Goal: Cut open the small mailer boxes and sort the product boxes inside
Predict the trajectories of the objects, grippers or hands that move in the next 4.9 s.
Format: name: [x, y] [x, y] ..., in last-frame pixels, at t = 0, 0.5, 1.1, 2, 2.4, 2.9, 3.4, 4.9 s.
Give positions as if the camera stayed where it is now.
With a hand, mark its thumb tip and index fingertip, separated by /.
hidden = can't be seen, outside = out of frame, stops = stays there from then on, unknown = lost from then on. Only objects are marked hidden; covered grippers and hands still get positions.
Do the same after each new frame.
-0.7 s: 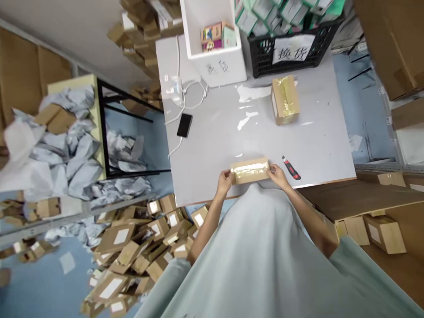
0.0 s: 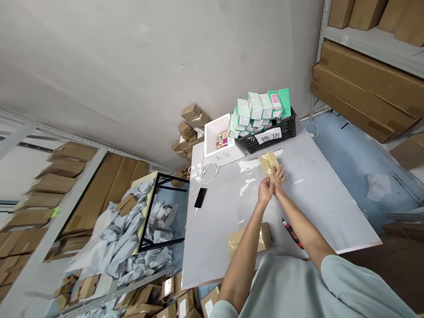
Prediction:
small taped cardboard mailer box: [249, 240] [249, 240] [249, 240] [237, 251] [235, 251] [235, 250] [232, 250] [235, 246]
red and black utility knife: [292, 233] [292, 233] [292, 233] [257, 231] [245, 248] [243, 245] [237, 247] [238, 247]
larger taped cardboard box with white label: [270, 165] [289, 163] [291, 158] stops
left hand: [273, 184]/[271, 178] [296, 183]/[294, 174] [280, 212]/[281, 206] [248, 253]/[242, 232] [249, 254]/[243, 229] [252, 252]/[244, 227] [249, 254]/[243, 228] [248, 252]/[241, 228]
right hand: [270, 179]/[274, 167] [288, 175]/[292, 166] [292, 210]/[295, 197] [256, 228]/[259, 228] [243, 250]/[252, 244] [242, 248]/[252, 240] [238, 248]/[247, 242] [237, 249]/[246, 243]

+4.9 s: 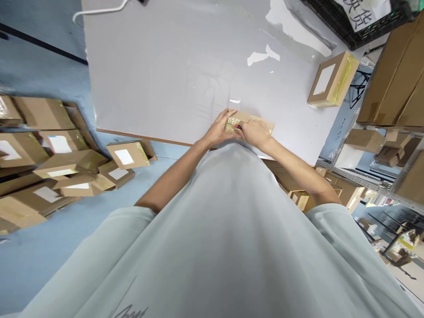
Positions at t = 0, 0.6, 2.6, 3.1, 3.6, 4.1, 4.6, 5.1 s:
red and black utility knife: [238, 127] [235, 126] [238, 126] [278, 137] [281, 141] [280, 140] [276, 138] [273, 130]
left hand: [241, 138]/[235, 110] [242, 139]/[237, 111] [242, 139]/[236, 111] [244, 133]/[236, 110] [246, 118]/[237, 107] [246, 116]/[235, 110] [225, 107]/[219, 105] unknown
right hand: [235, 129]/[240, 128] [236, 127]/[241, 128] [242, 130]/[241, 130] [274, 137]/[272, 137] [278, 140]/[271, 140] [274, 139]/[269, 139] [268, 132]/[267, 134] [266, 131]/[270, 122]

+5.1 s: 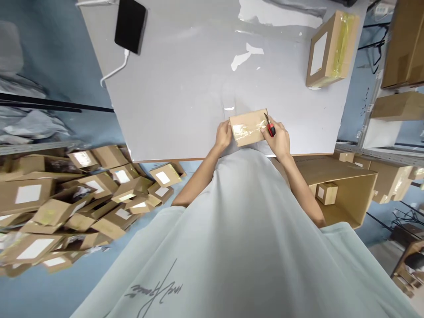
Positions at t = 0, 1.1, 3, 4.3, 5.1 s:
red and black utility knife: [270, 125] [243, 141] [240, 147] [272, 135] [273, 139]
right hand: [262, 128]/[266, 118] [239, 143]/[239, 137] [245, 154]/[240, 156] [273, 134]/[272, 135] [273, 144]/[272, 145]

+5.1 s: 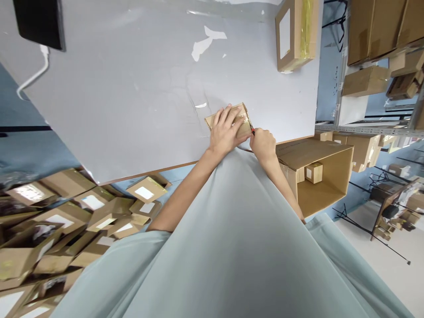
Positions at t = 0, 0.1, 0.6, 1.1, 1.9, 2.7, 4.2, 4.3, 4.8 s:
small taped cardboard mailer box: [229, 124] [229, 126] [227, 126] [227, 124] [207, 130] [214, 128] [215, 129] [214, 129] [206, 131]
red and black utility knife: [252, 132] [254, 137] [252, 132] [252, 132] [243, 127] [210, 134] [267, 125] [266, 124] [240, 128]
left hand: [251, 136]/[248, 118] [250, 137]/[247, 118] [248, 136]/[245, 120] [249, 135]/[246, 117] [192, 147]/[183, 127] [202, 142]/[192, 121] [198, 140]/[189, 121] [197, 139]/[187, 121] [182, 136]/[169, 125]
right hand: [254, 137]/[253, 138] [255, 138]/[254, 138] [253, 134]/[250, 133] [254, 133]/[252, 131] [234, 116]/[235, 124] [206, 136]/[208, 134] [257, 125]/[259, 125] [257, 124]/[259, 125] [229, 123]/[236, 130]

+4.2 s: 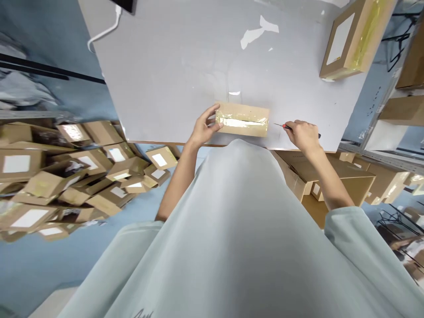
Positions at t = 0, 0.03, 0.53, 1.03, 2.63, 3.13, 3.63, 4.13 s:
small taped cardboard mailer box: [242, 119] [242, 119] [234, 120] [261, 120] [263, 121] [263, 122] [261, 119] [265, 117]
red and black utility knife: [293, 129] [293, 128] [269, 125] [282, 117] [245, 133] [263, 131] [281, 129] [298, 127]
left hand: [224, 125]/[220, 106] [223, 125]/[219, 105] [211, 118]/[201, 104] unknown
right hand: [284, 127]/[284, 127] [284, 126]/[285, 127] [257, 118]/[261, 126] [275, 119]/[279, 108] [251, 138]/[252, 136] unknown

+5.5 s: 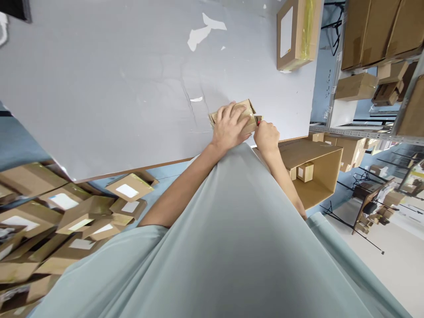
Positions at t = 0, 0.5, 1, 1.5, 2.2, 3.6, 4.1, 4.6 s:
small taped cardboard mailer box: [235, 119] [222, 124] [198, 128] [213, 112] [215, 115] stops
red and black utility knife: [257, 123] [268, 120] [264, 122] stops
left hand: [254, 133]/[252, 117] [239, 143]/[226, 107] [187, 145]/[163, 128] [200, 131]/[188, 111] [140, 101]/[170, 88] [197, 102]/[213, 102] [204, 123]/[201, 116] [204, 133]/[203, 133]
right hand: [260, 128]/[258, 128] [266, 121]/[267, 116] [231, 117]/[227, 120] [237, 115]/[234, 107] [240, 122]/[239, 122] [225, 135]/[229, 139] [248, 116]/[252, 118] [234, 118]/[236, 110]

